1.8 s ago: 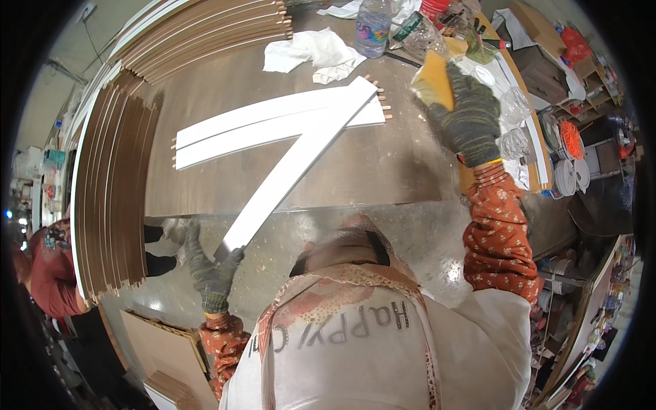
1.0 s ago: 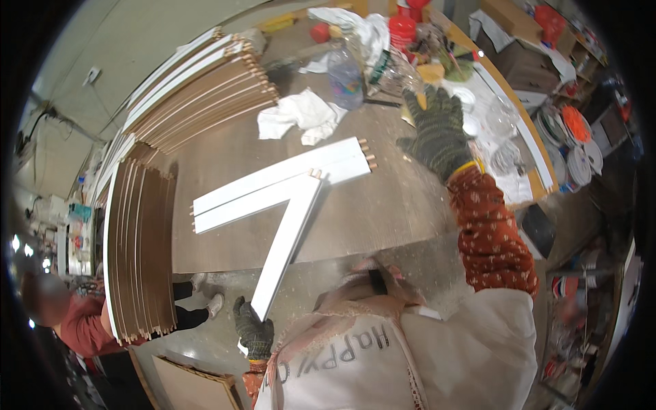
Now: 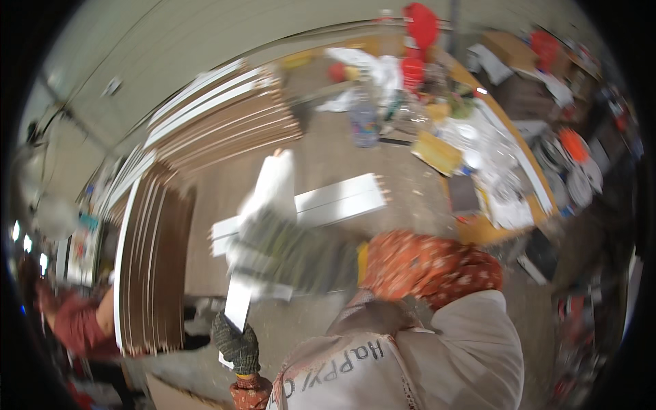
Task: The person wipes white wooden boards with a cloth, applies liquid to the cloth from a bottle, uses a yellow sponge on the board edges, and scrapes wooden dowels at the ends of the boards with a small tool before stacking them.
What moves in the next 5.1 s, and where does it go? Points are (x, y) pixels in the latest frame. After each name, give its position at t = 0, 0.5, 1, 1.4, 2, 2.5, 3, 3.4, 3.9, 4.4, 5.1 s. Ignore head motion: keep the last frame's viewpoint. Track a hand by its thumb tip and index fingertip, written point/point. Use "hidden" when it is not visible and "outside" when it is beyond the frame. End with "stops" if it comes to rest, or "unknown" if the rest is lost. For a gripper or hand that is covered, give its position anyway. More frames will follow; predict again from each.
white board with dowels: (254, 241) (368, 249) (378, 170) (181, 261) (285, 274) (275, 242) (284, 265) (309, 263) (323, 253) stops
white cloth: (264, 210) (418, 228) (363, 202) (183, 251) (283, 245) (274, 322) (357, 161) (401, 212) (446, 183) (420, 171) (401, 170)
clear plastic bottle with colorful label: (364, 118) (364, 118) (364, 118) (364, 118) (364, 118) (364, 118) (364, 118) (364, 118) (364, 118) (364, 118) (356, 161)
left hand: (245, 325)/(223, 315) (298, 301)/(296, 278) (330, 278)/(315, 247) (273, 320)/(242, 294) (264, 360)/(239, 348) (268, 347)/(252, 339) (268, 342)/(247, 328) (256, 313)/(246, 294) (265, 271)/(256, 239) (365, 143)/(339, 115) (334, 159)/(351, 126)
right hand: (274, 284)/(240, 273) (455, 200)/(439, 184) (401, 174)/(398, 158) (236, 237)/(187, 210) (277, 217)/(256, 212) (260, 350)/(239, 345) (342, 124)/(354, 95) (399, 245)/(404, 212) (454, 219)/(469, 202) (426, 205)/(434, 179) (418, 169)/(402, 171)

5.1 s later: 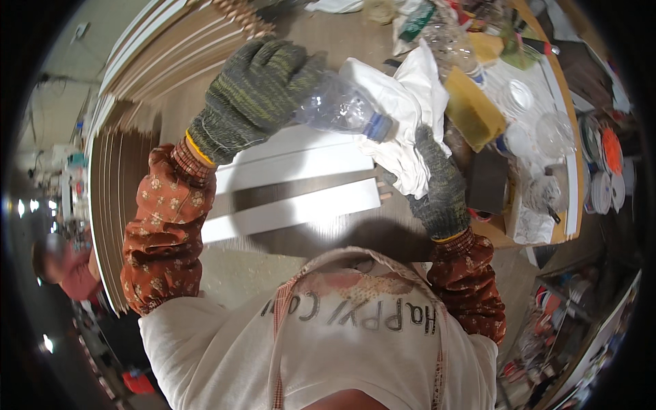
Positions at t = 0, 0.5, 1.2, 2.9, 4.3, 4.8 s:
white board with dowels: (287, 213) (287, 213) (287, 213) (273, 210) (263, 208) (265, 207)
white cloth: (402, 113) (384, 160) (435, 136) (395, 148) (286, 180) (421, 150)
clear plastic bottle with colorful label: (326, 102) (337, 139) (287, 63) (276, 39) stops
left hand: (295, 97)/(318, 51) (307, 92)/(320, 74) (298, 81)/(299, 47) (208, 242)/(194, 218) (204, 238)/(178, 208) (185, 217)/(184, 212)
right hand: (424, 132)/(400, 124) (376, 133)/(363, 118) (434, 202)/(450, 168) (347, 199)/(365, 177) (268, 221)/(265, 196) (389, 193)/(406, 167)

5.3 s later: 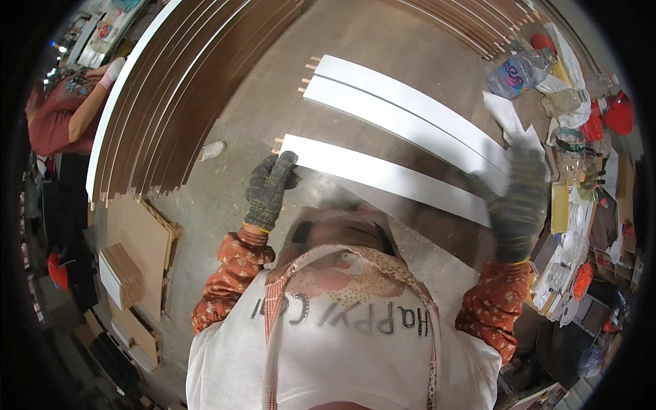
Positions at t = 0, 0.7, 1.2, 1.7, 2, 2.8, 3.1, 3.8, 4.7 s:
white board with dowels: (390, 176) (322, 138) (464, 150) (483, 226) (488, 231) (481, 229) (483, 234) (483, 227) (467, 232)
white cloth: (512, 128) (521, 147) stops
small metal scraper blade: hidden hidden hidden (551, 285) (563, 299) (524, 260) (527, 263) (521, 262) (522, 254)
left hand: (287, 158)/(294, 160) (355, 131)/(317, 83) (404, 224)/(423, 159) (445, 267)/(463, 230) (457, 274)/(467, 237) (445, 278)/(452, 232) (442, 279)/(456, 237) (447, 279)/(453, 234) (430, 275)/(438, 236)
right hand: (481, 174)/(515, 140) (364, 189)/(408, 148) (545, 261)/(557, 260) (558, 284)/(562, 280) (560, 310)/(564, 297) (535, 274)/(531, 259) (540, 276)/(536, 261) (512, 274)/(527, 264) (513, 271)/(524, 265)

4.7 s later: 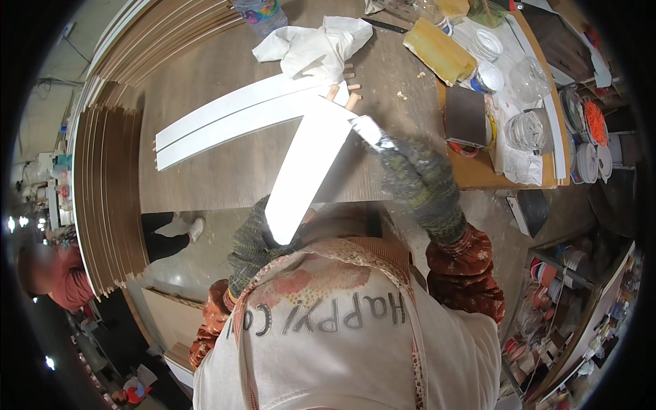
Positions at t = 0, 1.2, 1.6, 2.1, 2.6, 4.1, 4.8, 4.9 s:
white board with dowels: (309, 166) (292, 162) (279, 149) (295, 149) (269, 167) (255, 216) (226, 188) (225, 189)
yellow sponge: (440, 52) (440, 52) (440, 52) (440, 52) (422, 38) (259, 165) (469, 38) (469, 38)
small metal scraper blade: (375, 137) (350, 134) (562, 161) hidden hidden (537, 146) stops
left hand: (294, 231)/(267, 191) (294, 228)/(263, 187) (290, 218)/(267, 178) (287, 215)/(267, 178) (281, 234)/(255, 203) (255, 233)/(229, 197) (243, 246)/(213, 222) (243, 248)/(212, 223)
right hand: (393, 165)/(385, 147) (374, 150)/(363, 112) (551, 170)/(562, 162) (518, 94)/(528, 75) (433, 66)/(433, 14) (297, 163)/(248, 138) (368, 66)/(352, 1) (322, 78)/(307, 19)

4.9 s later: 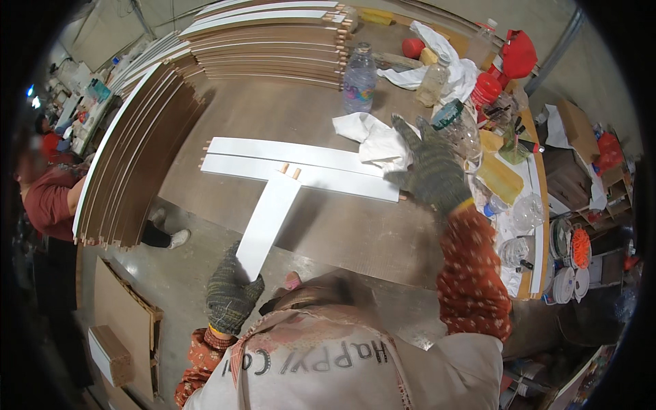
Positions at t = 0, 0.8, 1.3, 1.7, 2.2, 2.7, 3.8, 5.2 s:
white board with dowels: (268, 221) (284, 189) (289, 192) (240, 216) (243, 218) (262, 198) (124, 111) (101, 138)
white cloth: (375, 140) (275, 175) (315, 138) (264, 179) (270, 178) (260, 182) (312, 122) (352, 185)
left hand: (258, 279)/(240, 244) (285, 222)/(269, 207) (255, 273)/(242, 250) (215, 245)/(208, 220) (215, 245)/(209, 216) (229, 256)/(221, 228) (109, 188)/(97, 156) (222, 173)/(221, 141)
right hand: (392, 174)/(402, 121) (292, 193)/(268, 172) (341, 144)/(333, 125) (270, 184)/(251, 173) (248, 210)/(230, 195) (252, 207)/(235, 198) (325, 134)/(311, 110) (351, 225)/(361, 193)

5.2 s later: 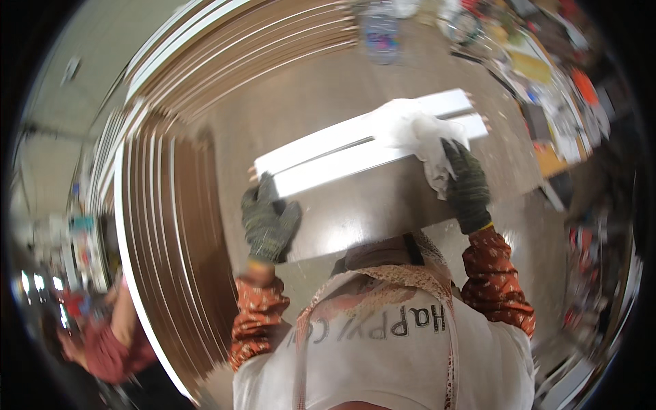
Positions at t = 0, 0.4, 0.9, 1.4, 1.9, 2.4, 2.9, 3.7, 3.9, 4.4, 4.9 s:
white board with dowels: (367, 156) (412, 158) (434, 178) (420, 194) (371, 187) (212, 271) (248, 270) (400, 185) (406, 188) (406, 168) (417, 171)
white board with dowels: (357, 129) (357, 129) (357, 129) (357, 129) (342, 94) (340, 99) stops
white cloth: (422, 135) (329, 195) (466, 166) (443, 157) (475, 93) (356, 128) (292, 298) (456, 125) (435, 78) (419, 52) (419, 52)
small metal scraper blade: hidden (582, 135) (582, 135) (582, 135) (582, 135) (582, 135) (582, 135) (582, 135) (582, 135) (579, 111) (589, 124)
left hand: (293, 206)/(269, 175) (331, 230)/(313, 195) (361, 269)/(349, 235) (365, 298)/(353, 277) (342, 296)/(319, 276) (303, 353)/(282, 350) (298, 349)/(283, 349) (368, 275)/(354, 262) (375, 268)/(360, 254) (382, 279)/(365, 265) (404, 280)/(373, 260)
right hand: (449, 172)/(446, 139) (363, 227)/(348, 205) (538, 168)/(542, 148) (479, 184)/(475, 158) (508, 122)/(514, 106) (402, 171)/(393, 143) (310, 317)/(298, 311) (514, 141)/(512, 121) (494, 86)/(486, 52) (570, 117)/(581, 105) (598, 125)/(595, 118)

